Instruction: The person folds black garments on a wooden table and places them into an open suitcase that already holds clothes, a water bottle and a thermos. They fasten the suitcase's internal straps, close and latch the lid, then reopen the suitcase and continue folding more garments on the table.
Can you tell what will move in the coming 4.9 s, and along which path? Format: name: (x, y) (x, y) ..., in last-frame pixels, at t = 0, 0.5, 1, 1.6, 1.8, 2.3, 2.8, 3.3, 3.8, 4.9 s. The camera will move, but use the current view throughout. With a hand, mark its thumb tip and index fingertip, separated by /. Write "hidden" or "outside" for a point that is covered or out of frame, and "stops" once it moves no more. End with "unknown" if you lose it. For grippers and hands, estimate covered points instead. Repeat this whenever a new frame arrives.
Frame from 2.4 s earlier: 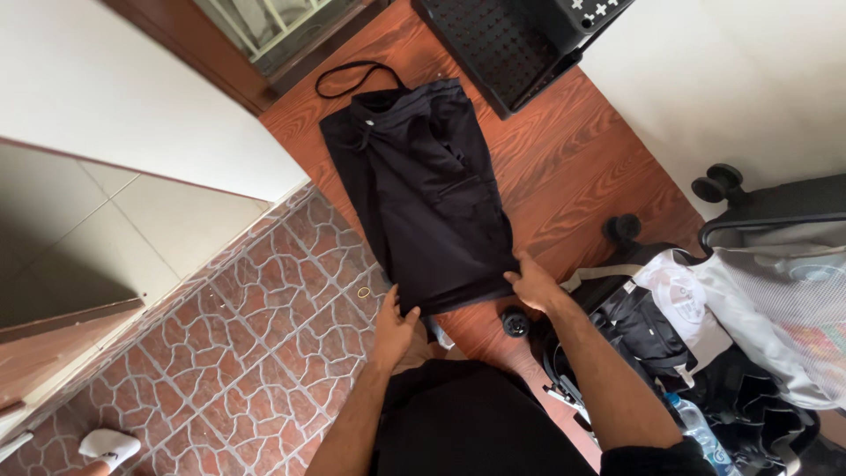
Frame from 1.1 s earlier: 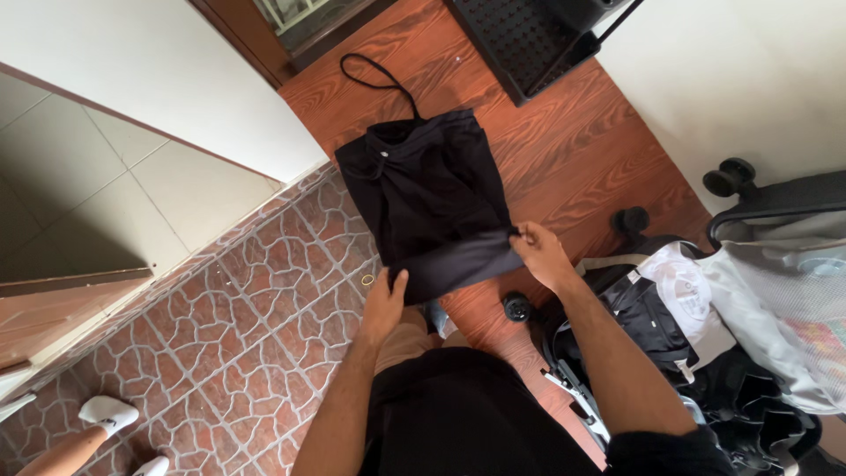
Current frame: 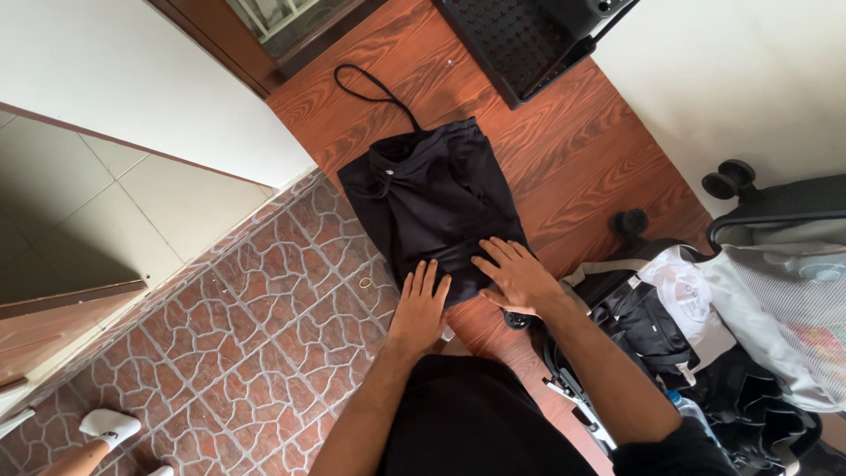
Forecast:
black drawstring shorts: (434, 212) (432, 212) (441, 237) (440, 235) (446, 243) (446, 240) (450, 231) (449, 200) (447, 190) (455, 155)
left hand: (447, 310)/(447, 275) (440, 294)/(440, 269) (423, 295)/(424, 287) (399, 267)/(385, 251) (403, 264)/(382, 257) (418, 299)/(416, 268) (408, 265)/(412, 245) (398, 181)/(375, 175) (433, 200)/(420, 154) (432, 181)/(456, 129)
right hand: (481, 292)/(473, 256) (503, 276)/(480, 248) (510, 290)/(504, 266) (494, 228)/(508, 207) (491, 233)/(508, 216) (477, 281)/(479, 248) (507, 281)/(481, 234) (508, 187)/(522, 171) (452, 227)/(462, 183) (490, 196)/(482, 146)

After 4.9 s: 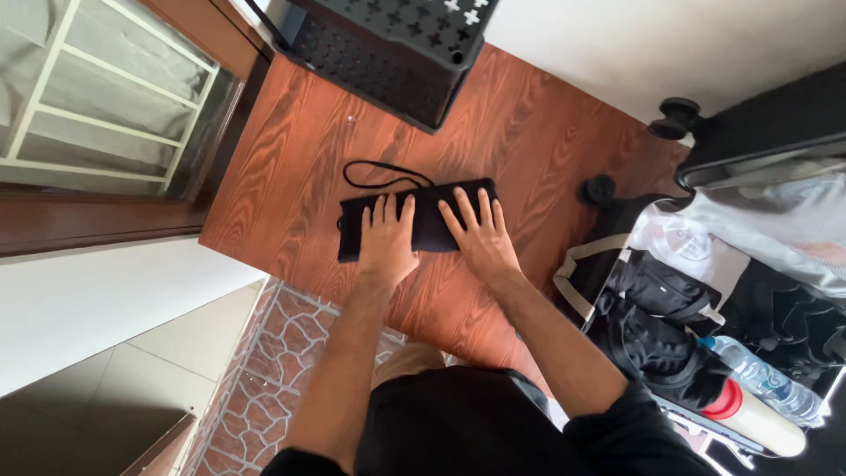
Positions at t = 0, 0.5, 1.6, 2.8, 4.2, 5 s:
black drawstring shorts: (423, 219) (463, 309) (739, 282) (693, 282) (694, 274) (694, 274)
beige strap with buckle: hidden hidden (744, 310) (744, 310) (744, 310) (607, 321)
left hand: (414, 252)/(411, 198) (447, 337)/(439, 293) (740, 309)/(766, 285) (719, 304)/(720, 253) (666, 327)/(666, 281) (572, 301)/(549, 293)
right hand: (474, 238)/(443, 200) (525, 345)/(511, 303) (806, 354)/outside (729, 322)/(771, 281) (796, 416)/outside outside

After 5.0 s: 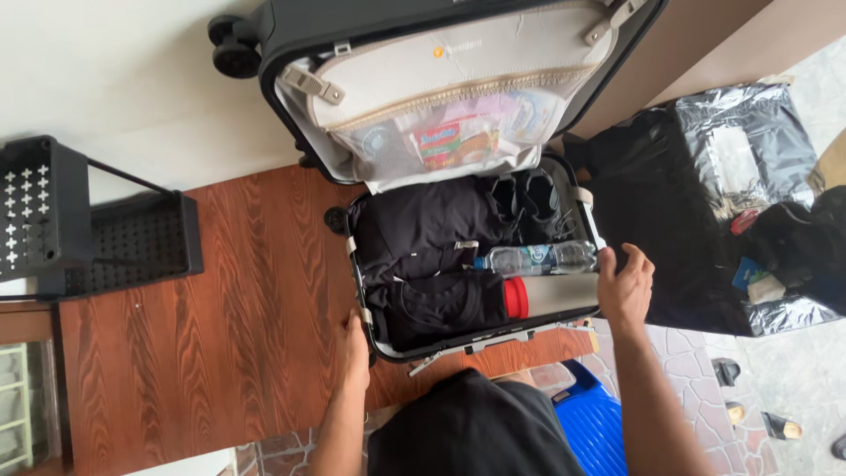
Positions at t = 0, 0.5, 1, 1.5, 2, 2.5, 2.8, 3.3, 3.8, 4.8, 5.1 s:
beige strap with buckle: (362, 313) (359, 293) (432, 275) (436, 276) (442, 284) (441, 277) (435, 266) (430, 256) (426, 254) (428, 258) (427, 261)
beige strap with buckle: (599, 245) (613, 244) (616, 261) (615, 262) (635, 200) (591, 220) (562, 218) (535, 238) (532, 232) (534, 224) (540, 221)
left hand: (352, 313)/(355, 313) (338, 288)/(328, 279) (441, 283)/(385, 257) (450, 281)/(437, 260) (457, 285)/(450, 272) (457, 278)/(450, 262) (454, 270)/(446, 254) (461, 270)/(458, 251) (461, 270)/(460, 255) (462, 272)/(467, 261) (456, 272)/(466, 265)
right hand: (607, 254)/(625, 248) (609, 251)/(613, 243) (611, 243)/(608, 249) (611, 252)/(613, 244) (626, 204)/(641, 176) (546, 238)/(553, 196) (531, 250)/(515, 223) (494, 271)/(485, 240) (486, 277)/(478, 248) (477, 278)/(471, 248) (475, 282)/(469, 249)

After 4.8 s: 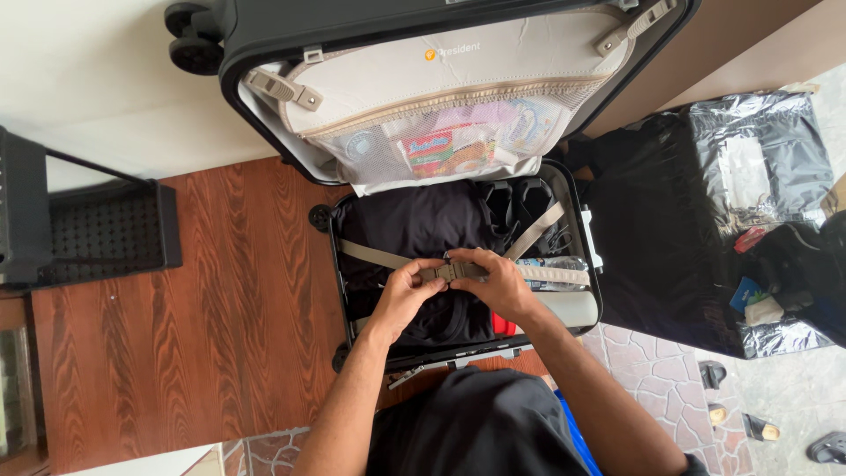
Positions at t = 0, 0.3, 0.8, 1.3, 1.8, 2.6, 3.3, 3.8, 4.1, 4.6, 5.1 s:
left hand: (439, 278)/(445, 266) (434, 277)/(444, 269) (419, 254)/(390, 219) (431, 259)/(398, 219) (403, 251)/(381, 218) (409, 248)/(380, 215) (411, 249)/(382, 213) (417, 284)/(384, 252) (406, 286)/(378, 247) (402, 284)/(373, 242) (384, 301)/(371, 279)
right hand: (454, 287)/(450, 254) (452, 290)/(447, 256) (454, 264)/(458, 226) (438, 261)/(442, 215) (412, 321)/(428, 257) (462, 256)/(482, 201) (465, 245)/(483, 196) (476, 261)/(492, 213) (489, 236)/(509, 194) (497, 238)/(522, 195) (535, 254)/(548, 221)

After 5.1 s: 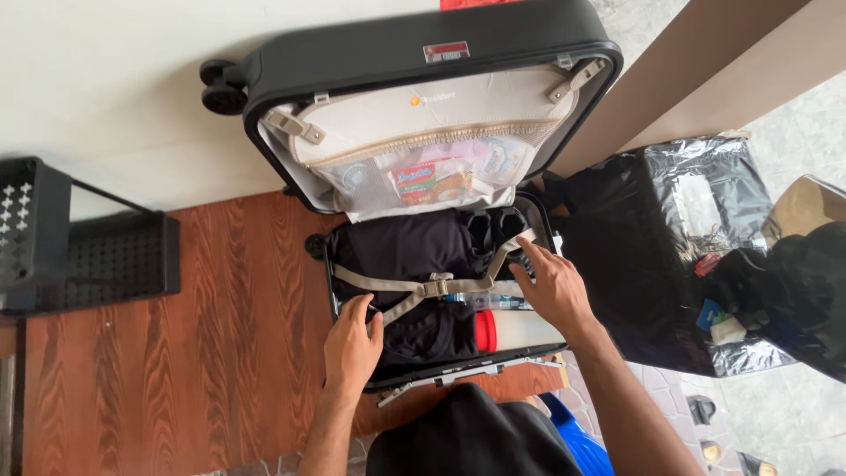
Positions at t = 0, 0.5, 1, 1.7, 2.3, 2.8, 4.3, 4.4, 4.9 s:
dark gray hard-shell suitcase lid: (426, 114) (426, 114) (415, 99) (458, 153) (472, 214) (480, 223) (469, 233) stops
left hand: (379, 314)/(368, 294) (377, 280)/(359, 259) (336, 97)/(277, 41) (384, 209)/(327, 174) (421, 317)/(382, 270) (432, 339)/(412, 288) (412, 364)/(414, 325) (410, 361)/(415, 326) (396, 352)/(416, 326)
right hand: (513, 267)/(522, 238) (532, 234)/(540, 198) (500, 84)/(516, 16) (561, 191)/(571, 154) (561, 288)/(551, 219) (555, 317)/(543, 262) (568, 324)/(534, 296) stops

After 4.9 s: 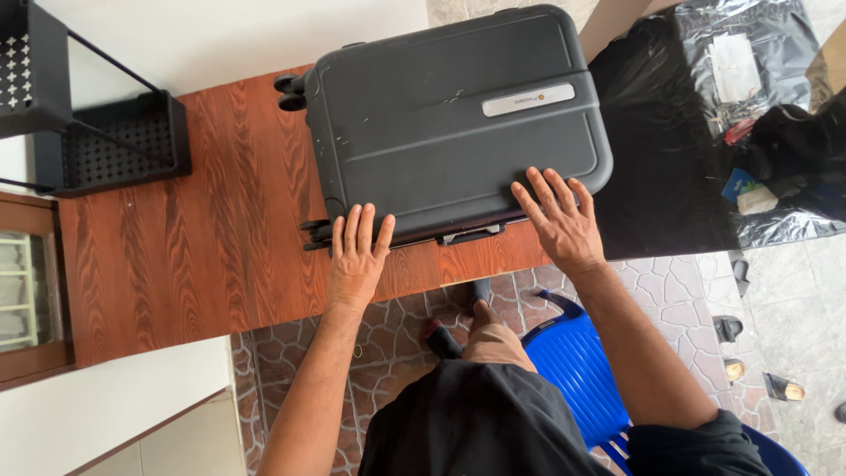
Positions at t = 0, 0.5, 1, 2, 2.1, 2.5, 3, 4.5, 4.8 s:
dark gray hard-shell suitcase lid: (453, 122) (456, 118) (452, 127) (452, 114) (447, 116) (448, 129) (444, 141) (453, 147) (462, 145)
left hand: (375, 246)/(389, 216) (461, 251)/(429, 198) (451, 247)/(444, 208) (417, 170)/(377, 127) (415, 156)/(376, 114) (414, 106)/(378, 68) (397, 77)/(378, 53) (420, 244)/(400, 216) (468, 235)/(442, 187)
right hand: (552, 213)/(518, 184) (557, 241)/(580, 182) (562, 218)/(577, 182) (531, 138)/(567, 91) (523, 128)/(558, 81) (491, 88)/(520, 38) (445, 71)/(452, 32) (519, 270)/(546, 234) (550, 233)/(598, 212)

